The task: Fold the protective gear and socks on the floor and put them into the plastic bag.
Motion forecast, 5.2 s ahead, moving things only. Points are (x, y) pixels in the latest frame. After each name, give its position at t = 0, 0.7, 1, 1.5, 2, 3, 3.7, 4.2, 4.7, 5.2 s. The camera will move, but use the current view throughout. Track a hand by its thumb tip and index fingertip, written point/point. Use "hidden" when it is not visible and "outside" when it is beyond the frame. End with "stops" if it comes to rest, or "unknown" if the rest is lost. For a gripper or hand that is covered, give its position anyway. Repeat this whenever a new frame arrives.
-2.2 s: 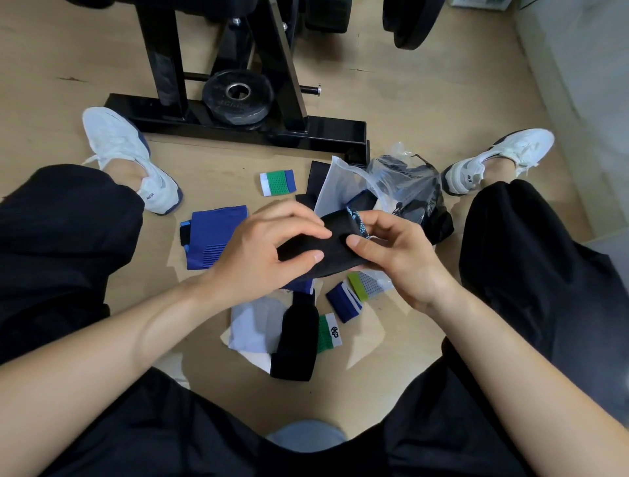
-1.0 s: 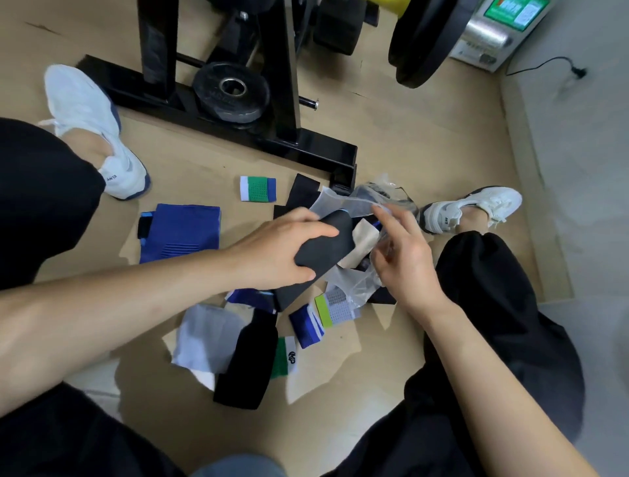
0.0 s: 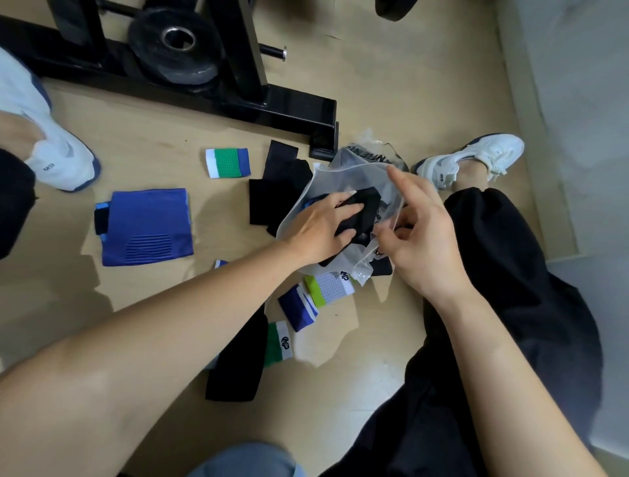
black brace with light blue trim: (359, 216) (367, 212) (369, 210) (361, 210) (322, 232) stops
translucent plastic zip bag: (349, 214) (345, 212) (343, 211) (337, 222) (308, 235) (317, 244) stops
blue ribbed wristband with white edges: (142, 376) (142, 376) (142, 376) (142, 376) (142, 376) (199, 335) (224, 437) (146, 315) (236, 403) (255, 336)
black wrist wrap strap: (238, 364) (238, 364) (238, 364) (238, 364) (238, 364) (231, 327) (278, 355) (306, 355) (295, 338) (295, 338)
beige fabric sleeve: hidden hidden hidden hidden hidden (181, 331) (228, 326) (249, 339) (243, 346) (243, 346)
folded grey sleeve: (183, 354) (183, 354) (183, 354) (183, 354) (183, 354) (144, 379) (126, 393) stops
left hand: (352, 229)/(359, 201) (363, 232)/(369, 199) (365, 241)/(365, 205) (374, 227)/(358, 201) (236, 287)/(226, 285) (219, 315)/(219, 284) (247, 297)/(245, 299) (192, 240)/(190, 246) (241, 280)/(249, 280) (262, 293)/(236, 263)
right hand: (383, 223)/(389, 167) (389, 225)/(383, 162) (389, 222)/(384, 157) (383, 234)/(378, 172) (338, 250)/(329, 208) (327, 257)/(321, 230) (259, 315)/(263, 287) (288, 342)/(286, 322) (278, 288)/(283, 289) (297, 273)/(302, 278)

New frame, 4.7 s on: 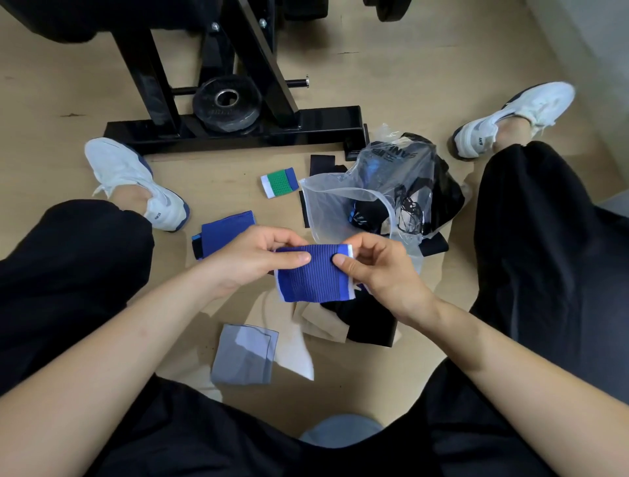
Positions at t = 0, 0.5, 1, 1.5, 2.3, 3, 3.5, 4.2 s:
translucent plastic zip bag: (361, 209) (361, 209) (361, 209) (361, 209) (354, 205) (367, 193) (353, 190) (362, 204)
blue ribbed wristband with white edges: (314, 273) (325, 256) (332, 256) (316, 258) (328, 236) (369, 194) stops
left hand: (307, 257)/(313, 257) (325, 268)/(301, 248) (329, 250)/(330, 242) (315, 247)/(319, 238) (337, 244)/(344, 216) (403, 215)/(390, 195) (397, 212)/(391, 202) (347, 315)/(347, 292)
right hand: (336, 260)/(341, 260) (350, 247)/(355, 251) (341, 253)/(344, 252) (357, 251)/(348, 242) (391, 205)/(374, 165) (410, 201)/(399, 153) (407, 206)/(396, 159) (411, 224)/(393, 195)

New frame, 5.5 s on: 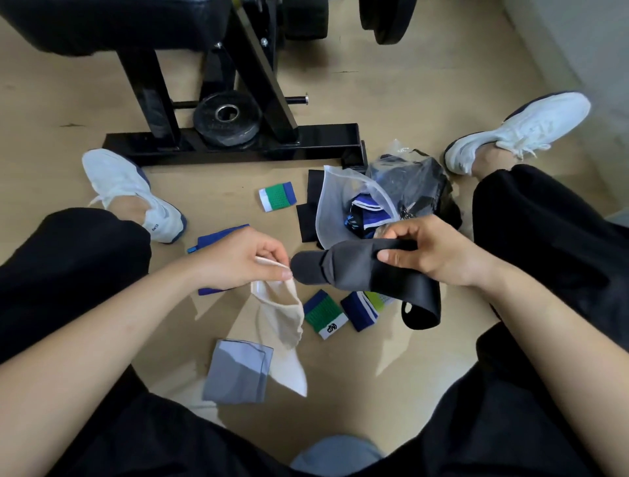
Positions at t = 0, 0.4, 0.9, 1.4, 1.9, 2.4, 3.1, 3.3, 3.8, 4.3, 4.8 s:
black wrist wrap strap: (369, 268) (398, 262) (357, 266) (330, 232) (334, 215) (350, 214) (328, 244) (331, 248) (322, 249) (340, 246) (344, 243)
beige fabric sleeve: (279, 300) (267, 285) (250, 261) stops
left hand: (290, 274)/(286, 275) (263, 277)/(265, 271) (320, 250)/(321, 251) (256, 203)/(251, 201) (298, 219)/(296, 215) (343, 215)/(344, 199) (307, 214)/(316, 219) (303, 212)/(317, 215) (294, 206)/(301, 207) (329, 243)/(334, 231) (323, 234)/(329, 222)
right hand: (379, 255)/(385, 259) (401, 248)/(405, 252) (363, 259)/(371, 260) (397, 242)/(400, 239) (378, 231)/(380, 227) (349, 230)/(341, 217) (350, 231)/(352, 187) (346, 252)/(337, 199) (348, 267)/(330, 232) (346, 250)/(343, 215) (360, 240)/(353, 216)

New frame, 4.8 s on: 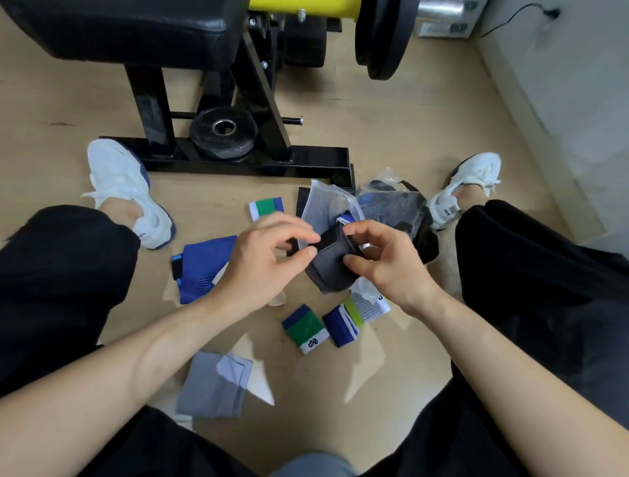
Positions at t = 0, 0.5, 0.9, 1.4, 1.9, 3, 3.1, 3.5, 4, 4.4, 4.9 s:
translucent plastic zip bag: (334, 214) (332, 232) (341, 231) (354, 224) (355, 229) (353, 217) (347, 218) (336, 215) (346, 211) stops
black wrist wrap strap: (332, 259) (291, 259) (311, 237) (359, 218) (362, 221) (340, 218) stops
beige fabric sleeve: (246, 287) (246, 287) (246, 287) (246, 287) (246, 287) (246, 287) (246, 287) (246, 287) (254, 265) (262, 270) (298, 203)
left hand: (313, 249)/(319, 238) (307, 259)/(315, 242) (323, 247)/(332, 226) (367, 246)/(371, 220) (358, 240)/(372, 230) (371, 244)/(366, 233) (361, 253)/(360, 240) (253, 275)/(261, 255) (247, 323)/(257, 294) (257, 310)/(263, 294) (268, 290)/(260, 291)
right hand: (347, 257)/(342, 234) (356, 247)/(352, 219) (377, 232)/(358, 205) (399, 228)/(384, 187) (406, 237)/(386, 196) (392, 240)/(377, 201) (387, 244)/(371, 204) (355, 241)/(343, 214) (315, 300)/(305, 284) (306, 328)/(298, 303) (293, 313)/(286, 287)

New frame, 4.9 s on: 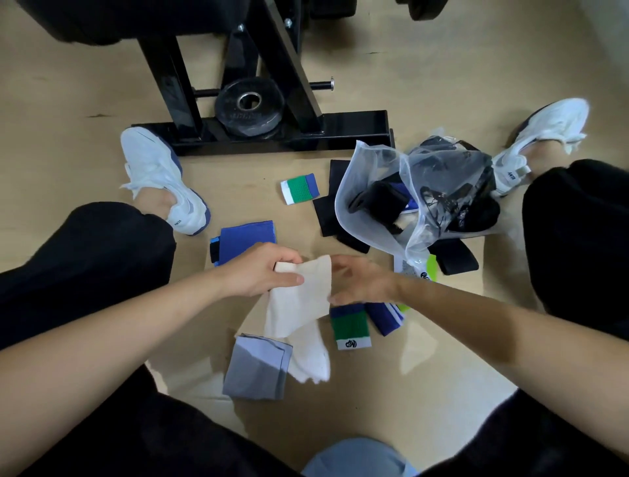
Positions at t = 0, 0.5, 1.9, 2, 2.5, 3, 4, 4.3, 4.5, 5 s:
translucent plastic zip bag: (391, 200) (391, 200) (391, 200) (391, 200) (391, 200) (391, 200) (391, 200) (374, 200) (377, 200) (384, 198)
beige fabric sleeve: (299, 293) (327, 291) (353, 267) (348, 273) (333, 280) (335, 246) (343, 261) (326, 254) (325, 246) (399, 198)
left hand: (304, 279)/(295, 280) (284, 294)/(265, 290) (328, 236)/(335, 224) (328, 241)/(330, 214) (328, 248)/(317, 247) (320, 241)/(314, 228) (349, 274)/(360, 235) (337, 265)/(346, 228) (336, 259)/(344, 220) (402, 206)/(399, 178)
right hand: (331, 301)/(323, 273) (348, 251)/(362, 259) (352, 259)/(344, 247) (352, 262)/(343, 252) (355, 262)/(342, 225) (361, 250)/(358, 220) (371, 230)/(368, 211) (403, 209)/(397, 179) (420, 206)/(402, 173) (430, 210)/(423, 153)

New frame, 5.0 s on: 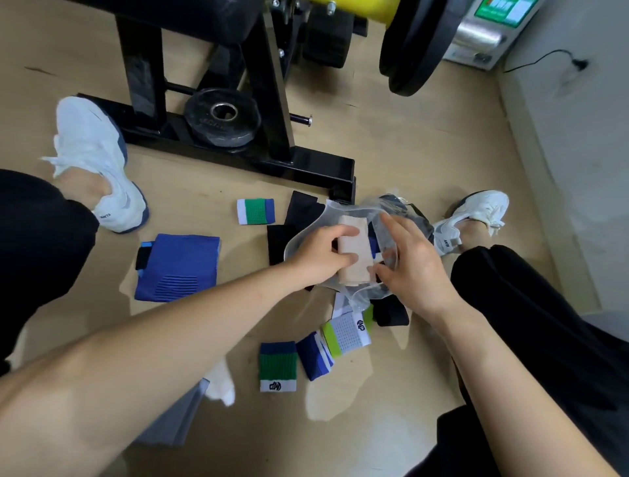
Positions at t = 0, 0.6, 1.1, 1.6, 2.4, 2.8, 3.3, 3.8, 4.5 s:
green wristband with blue and white ends: (278, 367) (278, 367) (278, 367) (278, 367) (278, 367) (279, 368) (284, 345) (290, 307) (300, 283)
left hand: (355, 255)/(356, 228) (359, 272)/(358, 248) (379, 272)/(371, 238) (363, 272)/(358, 247) (354, 267)/(359, 256) (281, 361)/(283, 329) (278, 339)/(279, 326) (279, 309)/(278, 284) (278, 280)/(289, 260)
right hand: (380, 265)/(383, 212) (376, 272)/(379, 217) (379, 273)/(382, 216) (379, 273)/(380, 217) (364, 274)/(362, 228) (360, 287)/(353, 257) (337, 293)/(335, 268) (302, 318)/(308, 300) (315, 294)/(312, 256)

